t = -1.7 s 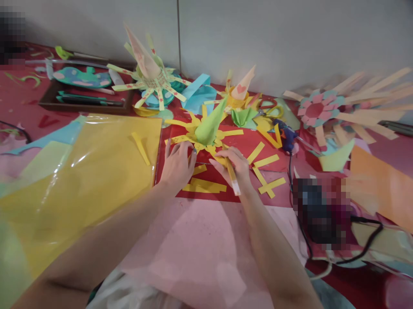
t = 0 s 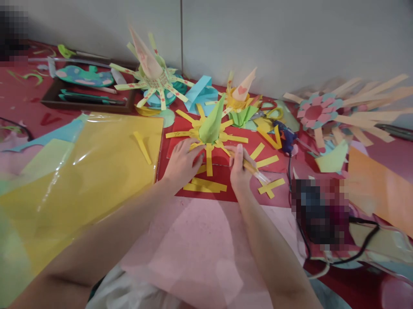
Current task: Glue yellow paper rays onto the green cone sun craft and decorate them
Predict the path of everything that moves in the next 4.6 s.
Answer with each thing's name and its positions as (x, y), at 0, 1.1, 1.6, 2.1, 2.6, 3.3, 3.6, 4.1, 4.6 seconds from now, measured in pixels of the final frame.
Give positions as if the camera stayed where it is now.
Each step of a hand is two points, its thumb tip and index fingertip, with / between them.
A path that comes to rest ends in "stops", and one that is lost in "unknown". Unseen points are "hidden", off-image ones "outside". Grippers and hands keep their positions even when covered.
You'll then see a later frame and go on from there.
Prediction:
yellow marker with clear cap: (252, 169) (234, 157) (238, 155) (240, 155) (248, 158) (246, 157) (244, 157) (222, 171) (221, 179)
left hand: (199, 154)/(206, 147) (207, 165)/(211, 161) (206, 161)/(208, 161) (206, 163)/(207, 162) (209, 165)/(210, 154) (208, 163)/(211, 146) (204, 157)/(209, 149) (204, 159)/(209, 149) (203, 158)/(209, 154)
right hand: (238, 146)/(228, 148) (217, 148)/(220, 154) (222, 147)/(226, 156) (225, 147)/(230, 156) (235, 143)/(231, 149) (234, 143)/(230, 147) (231, 144)/(228, 145) (226, 168)/(215, 155) (225, 168)/(218, 163)

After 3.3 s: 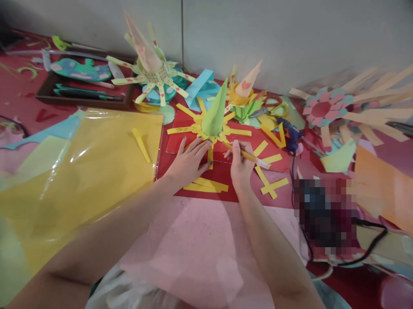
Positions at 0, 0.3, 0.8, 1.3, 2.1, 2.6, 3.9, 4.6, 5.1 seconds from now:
yellow paper sun with green cone: (212, 128) (212, 128) (211, 130) (211, 137) (213, 131) stops
yellow marker with clear cap: (249, 156) (246, 156) (224, 170) (222, 178) (245, 169) (247, 158) (238, 160) stops
left hand: (209, 162)/(212, 144) (205, 156)/(210, 147) (205, 158)/(210, 147) (204, 156)/(210, 152) (209, 165)/(210, 152) (186, 141)/(194, 134) (210, 166)/(211, 153) stops
right hand: (236, 141)/(232, 145) (233, 142)/(230, 143) (228, 167)/(216, 153) (227, 167)/(220, 161) (237, 149)/(225, 148) (234, 143)/(223, 153) (222, 149)/(228, 162) stops

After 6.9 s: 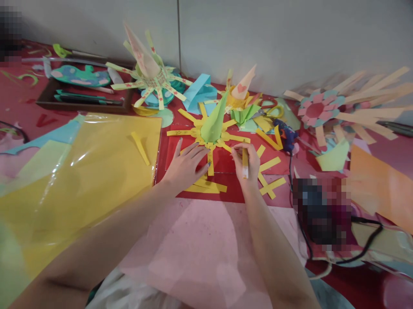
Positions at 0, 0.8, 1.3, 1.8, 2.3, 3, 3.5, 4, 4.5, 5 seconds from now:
yellow paper sun with green cone: (211, 133) (212, 134) (217, 131) (219, 130) (214, 131) (221, 130) (215, 133) stops
yellow marker with clear cap: (245, 161) (236, 167) (232, 168) (232, 167) (231, 165) (235, 162) (234, 163) stops
left hand: (207, 162)/(209, 151) (203, 156)/(205, 146) (201, 158)/(209, 143) (197, 158)/(213, 144) (202, 159)/(207, 143) (204, 162)/(213, 147) (201, 158)/(207, 151) (191, 157)/(206, 152) (190, 158)/(206, 152) (194, 157)/(207, 152)
right hand: (234, 149)/(237, 148) (226, 158)/(225, 152) (222, 161)/(221, 154) (222, 160)/(223, 153) (222, 153)/(225, 152) (228, 148)/(228, 151) (227, 149)/(227, 152) stops

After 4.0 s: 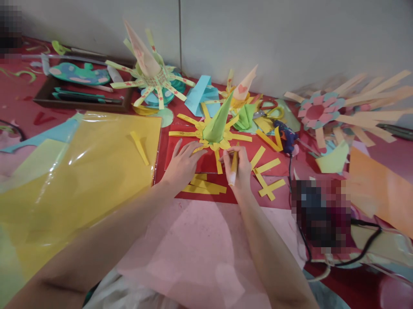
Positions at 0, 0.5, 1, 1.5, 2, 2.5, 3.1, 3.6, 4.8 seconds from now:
yellow marker with clear cap: (234, 167) (232, 167) (234, 166) (240, 164) (241, 162) (242, 162) (240, 162) (235, 163) (217, 167)
left hand: (191, 158)/(206, 153) (190, 158)/(206, 153) (194, 157)/(206, 153) (194, 155)/(199, 146) (195, 156)/(197, 144) (191, 152)/(192, 150) (188, 147)/(192, 146) (198, 153)/(198, 140) (196, 152)/(191, 137)
right hand: (225, 152)/(228, 153) (223, 153)/(226, 154) (226, 152)/(228, 152) (235, 151)/(237, 150) (234, 150)/(239, 150) (234, 150)/(240, 150) (232, 151)/(237, 150) (232, 152)/(234, 151) (219, 158)/(214, 156)

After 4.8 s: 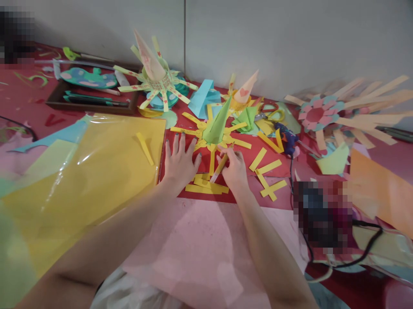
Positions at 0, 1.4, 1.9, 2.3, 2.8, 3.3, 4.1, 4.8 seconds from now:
yellow marker with clear cap: (220, 167) (245, 171) (242, 153) (238, 149) stops
left hand: (199, 153)/(194, 138) (198, 161)/(191, 145) (199, 161)/(190, 146) (202, 163)/(190, 146) (209, 166)/(190, 145) stops
right hand: (221, 159)/(217, 157) (233, 150)/(223, 147) (227, 139)/(229, 152) (223, 137)/(228, 152) (222, 138)/(226, 151) (221, 141)/(226, 153) (222, 141)/(226, 154) (227, 138)/(229, 151)

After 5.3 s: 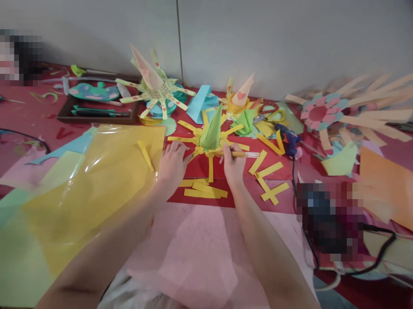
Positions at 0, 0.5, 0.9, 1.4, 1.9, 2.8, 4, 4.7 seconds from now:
left hand: (189, 153)/(190, 150) (189, 144)/(188, 147) (174, 139)/(172, 142) (199, 158)/(195, 162) (222, 188)/(221, 194) (230, 205)/(221, 208) (213, 179)/(216, 183) (214, 180)/(221, 180)

